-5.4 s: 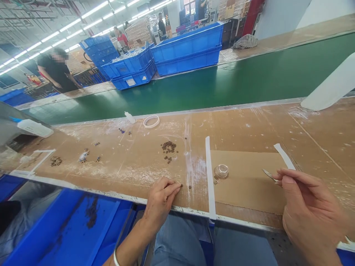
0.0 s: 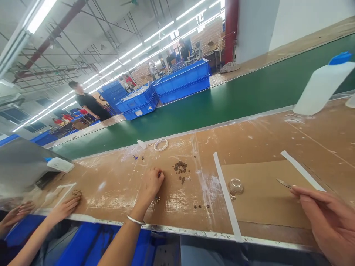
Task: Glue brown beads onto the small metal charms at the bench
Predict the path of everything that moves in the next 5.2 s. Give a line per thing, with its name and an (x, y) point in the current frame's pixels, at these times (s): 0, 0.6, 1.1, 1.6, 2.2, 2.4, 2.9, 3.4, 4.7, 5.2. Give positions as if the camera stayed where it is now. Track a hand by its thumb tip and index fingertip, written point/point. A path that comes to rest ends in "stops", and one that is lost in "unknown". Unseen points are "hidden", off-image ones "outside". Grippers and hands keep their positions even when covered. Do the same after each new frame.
white-handled craft knife: (294, 189) (295, 187) (306, 190) stops
small metal charm: hidden (179, 176) (200, 191) (229, 224) (233, 232) (230, 230) (231, 232) (234, 237) (218, 218) (218, 182)
left hand: (162, 174)/(163, 175) (180, 175)/(175, 174) (199, 187)/(196, 186) (227, 227)/(225, 222) (235, 239)/(225, 231) (231, 237)/(225, 232) (234, 239)/(224, 229) (233, 241)/(228, 234) (217, 220)/(210, 215) (217, 184)/(215, 182)
right hand: (300, 198)/(294, 191) (304, 197)/(292, 190) (297, 207)/(288, 198) (236, 229)/(227, 227) (239, 234)/(232, 233) (237, 236)/(231, 239) (240, 232)/(231, 238) (241, 234)/(236, 244) (270, 211)/(260, 210) (277, 196)/(268, 193)

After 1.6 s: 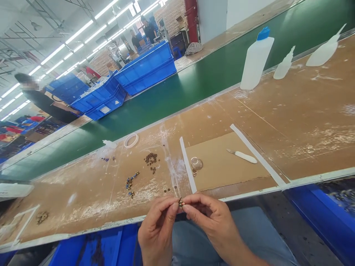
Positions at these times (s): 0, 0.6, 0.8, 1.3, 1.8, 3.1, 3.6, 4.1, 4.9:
small metal charm: (180, 202) (184, 208) (182, 207) (183, 208) (185, 212) (178, 199) (176, 168) (196, 158) (173, 171)
left hand: (178, 205)/(177, 202) (185, 213)/(180, 208) (182, 212)/(180, 209) (183, 213)/(180, 207) (185, 215)/(183, 210) (176, 200)/(173, 197) (174, 169)/(173, 168) (194, 158)/(196, 160) (173, 173)/(170, 173)
right hand: (183, 205)/(180, 205) (186, 208)/(183, 209) (185, 210)/(182, 214) (187, 207)/(182, 213) (188, 208)/(186, 217) (212, 181)/(208, 182) (219, 167)/(213, 166) (222, 166)/(215, 164) (225, 165)/(218, 164)

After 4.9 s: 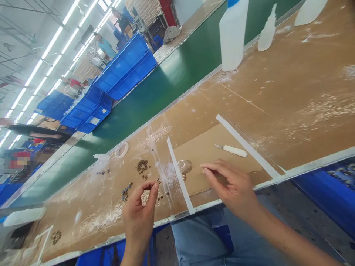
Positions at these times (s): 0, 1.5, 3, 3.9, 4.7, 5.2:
small metal charm: (159, 182) (161, 199) (160, 196) (172, 131) stops
left hand: (157, 185)/(156, 184) (158, 200)/(159, 203) (158, 197)/(159, 199) (155, 139)/(157, 139) (147, 181)/(150, 184) (146, 215)/(150, 209)
right hand: (208, 170)/(201, 169) (205, 173)/(200, 170) (207, 171)/(201, 170) (203, 175)/(199, 171) stops

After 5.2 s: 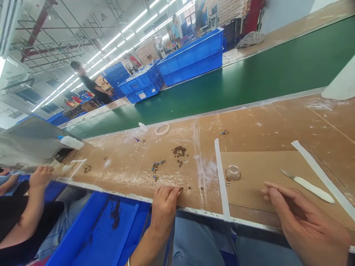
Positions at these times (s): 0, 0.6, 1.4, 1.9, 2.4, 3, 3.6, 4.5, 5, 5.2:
small metal charm: hidden hidden (156, 179) (155, 180) (161, 177) (232, 166) (237, 164) (180, 185) (184, 186) (184, 185)
left hand: (176, 190)/(181, 188) (179, 193)/(183, 190) (156, 180)/(155, 175) (149, 181)/(157, 177) (161, 178)/(162, 175) (232, 166)/(233, 169) (238, 162)/(235, 165) (180, 187)/(177, 185) (183, 187)/(183, 187) (183, 186)/(182, 187)

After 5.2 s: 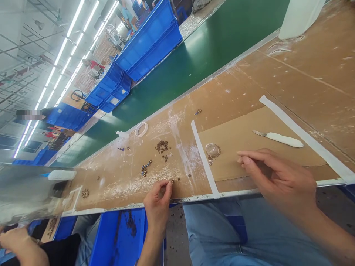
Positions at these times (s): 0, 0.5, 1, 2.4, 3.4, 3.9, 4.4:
small metal charm: (172, 181) (172, 181) (173, 179) (209, 218) (188, 114) stops
brown bead: (172, 180) (173, 181) (173, 179) (210, 218) hidden hidden hidden
left hand: (170, 183)/(171, 184) (171, 182)/(171, 184) (172, 181)/(174, 184) (202, 224)/(206, 226) (185, 109)/(184, 113) (139, 168)/(141, 168) (148, 165)/(152, 163)
right hand: (245, 158)/(237, 154) (246, 159)/(237, 155) (247, 158)/(239, 154) (217, 220)/(208, 223) (252, 147)/(246, 145) unknown

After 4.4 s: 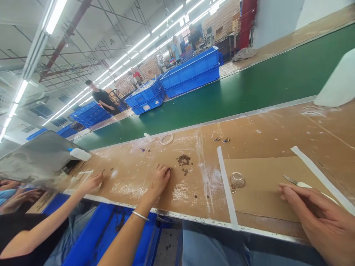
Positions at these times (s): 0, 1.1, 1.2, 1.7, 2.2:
small metal charm: hidden (183, 182) (185, 182) (219, 176) (239, 170)
left hand: (169, 171)/(172, 170) (182, 184)/(182, 184) (182, 185)/(183, 183) (215, 178)/(214, 177) (235, 171)/(235, 172)
right hand: (284, 191)/(280, 188) (292, 188)/(282, 186) (291, 188)/(281, 186) (295, 187)/(284, 184) (305, 186)/(291, 183)

